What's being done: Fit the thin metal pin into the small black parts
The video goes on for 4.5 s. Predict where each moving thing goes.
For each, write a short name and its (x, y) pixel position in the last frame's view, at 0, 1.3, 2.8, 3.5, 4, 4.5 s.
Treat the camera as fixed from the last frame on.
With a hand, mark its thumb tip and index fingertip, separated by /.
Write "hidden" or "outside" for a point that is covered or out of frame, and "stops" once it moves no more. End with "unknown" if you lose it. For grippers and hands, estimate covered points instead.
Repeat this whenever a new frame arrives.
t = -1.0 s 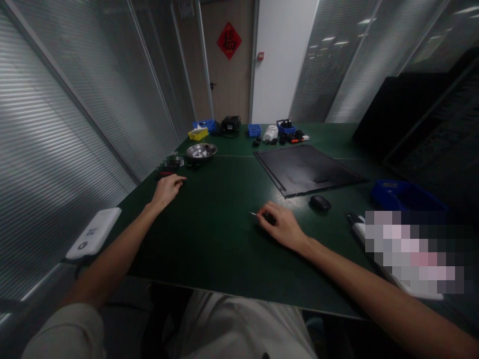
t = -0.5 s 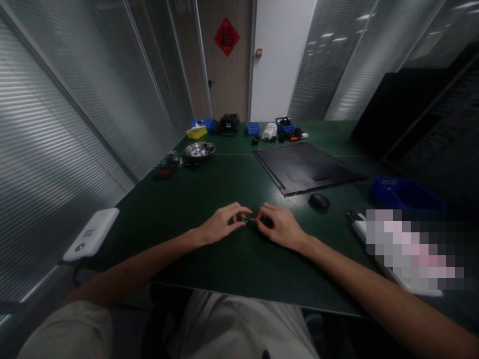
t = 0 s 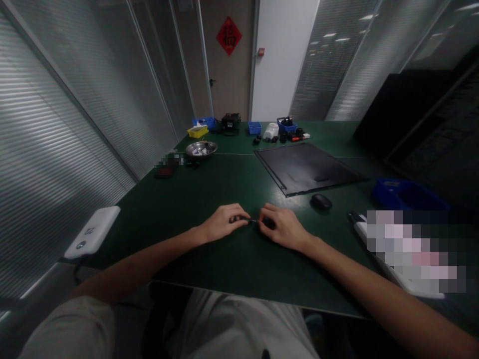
small black part: (249, 221) (250, 222) (245, 221) (245, 215) (171, 179) hidden
left hand: (248, 224)/(251, 220) (248, 224)/(251, 219) (245, 214)/(247, 213) (241, 218)/(247, 213) (174, 182)/(176, 177) unknown

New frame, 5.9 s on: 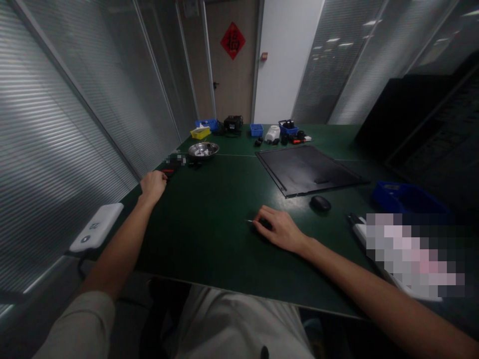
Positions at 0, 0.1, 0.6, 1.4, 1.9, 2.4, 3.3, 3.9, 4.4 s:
left hand: (165, 180)/(167, 180) (165, 180)/(167, 180) (165, 180)/(166, 180) (246, 225)/(248, 218) (246, 225)/(251, 221) (246, 225)/(250, 221) (247, 225)/(251, 222) (244, 216)/(249, 215) (243, 222)/(248, 218)

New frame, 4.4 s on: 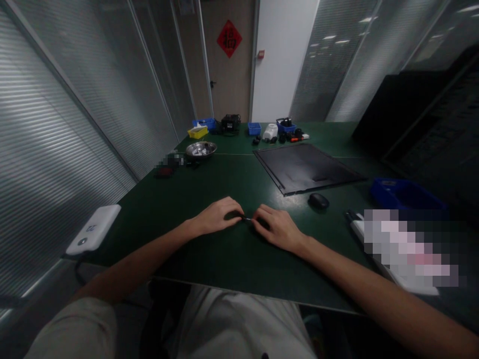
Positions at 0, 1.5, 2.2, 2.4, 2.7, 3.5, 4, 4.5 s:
small black part: hidden hidden hidden hidden (180, 177) (245, 219) (247, 222) (248, 222)
left hand: (241, 221)/(247, 217) (164, 179)/(167, 176) (162, 179)/(164, 178) (162, 179)/(164, 179) (182, 179)/(184, 178) (243, 222)/(248, 215) stops

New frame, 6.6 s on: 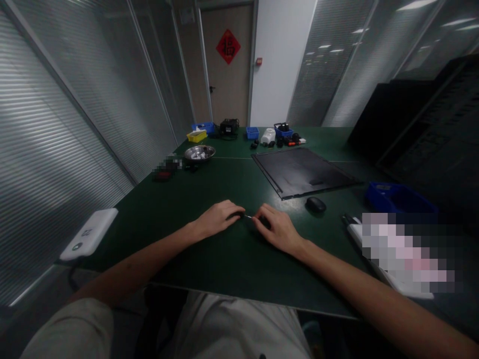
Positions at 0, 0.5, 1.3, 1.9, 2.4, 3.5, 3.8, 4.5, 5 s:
small black part: (243, 214) (166, 183) hidden hidden hidden hidden hidden hidden hidden
left hand: (238, 217)/(245, 211) (167, 185)/(169, 182) (158, 184)/(161, 181) (155, 183)/(158, 182) (155, 184)/(157, 184) (239, 221)/(244, 220) (239, 222)/(243, 221) (242, 226)/(247, 222) (239, 219)/(245, 216)

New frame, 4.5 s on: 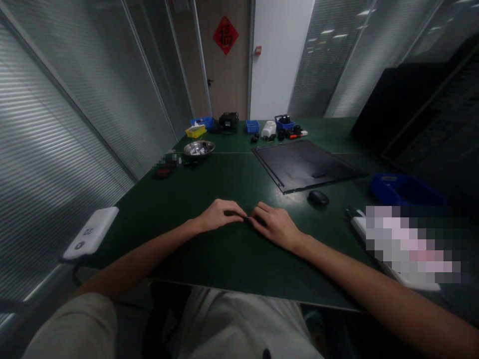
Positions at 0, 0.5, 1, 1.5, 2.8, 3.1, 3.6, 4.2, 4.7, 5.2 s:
left hand: (243, 221)/(248, 217) (240, 214)/(246, 211) (238, 212)/(246, 209) (241, 219)/(248, 215) (157, 182)/(159, 177) stops

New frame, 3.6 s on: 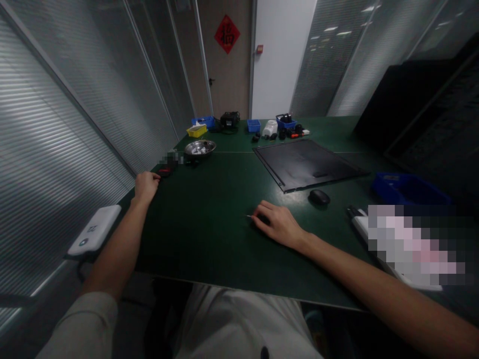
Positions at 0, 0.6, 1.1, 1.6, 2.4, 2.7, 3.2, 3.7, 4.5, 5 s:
left hand: (158, 180)/(161, 178) (158, 178)/(161, 176) (157, 180)/(160, 179) (158, 180)/(159, 179) (239, 219)/(241, 219) (242, 221)/(245, 215) (242, 221)/(246, 218) (245, 224)/(248, 218) (247, 223)/(250, 220) (244, 215)/(247, 214)

